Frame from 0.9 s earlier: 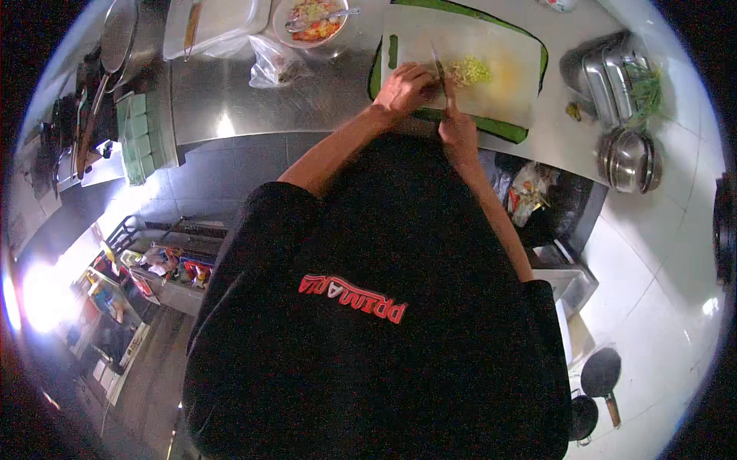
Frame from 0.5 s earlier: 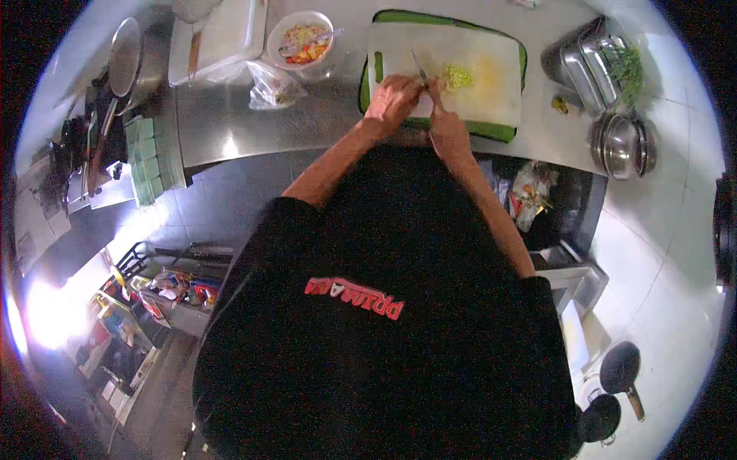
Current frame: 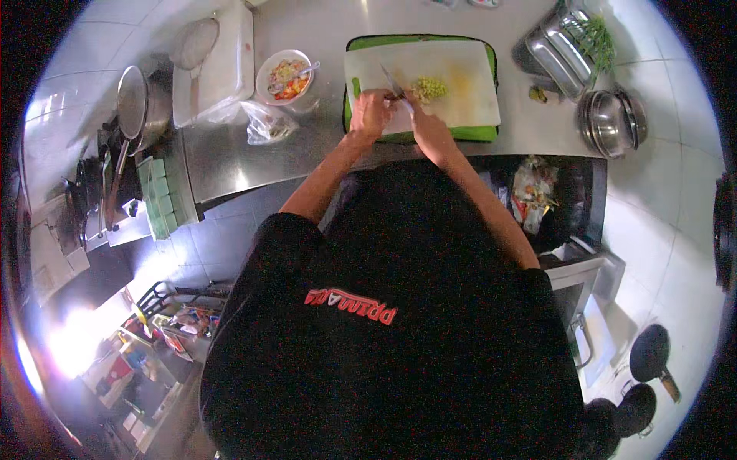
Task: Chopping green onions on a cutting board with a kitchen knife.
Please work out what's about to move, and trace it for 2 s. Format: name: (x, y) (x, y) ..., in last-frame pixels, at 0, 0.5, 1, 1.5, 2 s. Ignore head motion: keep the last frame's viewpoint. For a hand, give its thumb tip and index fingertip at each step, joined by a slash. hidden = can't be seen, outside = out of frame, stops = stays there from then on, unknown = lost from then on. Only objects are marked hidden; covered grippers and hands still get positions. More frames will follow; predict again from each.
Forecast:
kitchen knife: (395, 84) (402, 88) (393, 89) (421, 82) (445, 82)
small pale vegetable end piece: (389, 98) (378, 98) (524, 139) hidden hidden
left hand: (393, 106)/(392, 97) (373, 105)/(376, 100) (513, 135)/(508, 131) (539, 182)/(536, 178) (385, 122)/(379, 119)
right hand: (416, 124)/(410, 92) (419, 112)/(416, 88) (409, 133)/(408, 115) (435, 115)/(434, 88) (464, 112)/(461, 97)

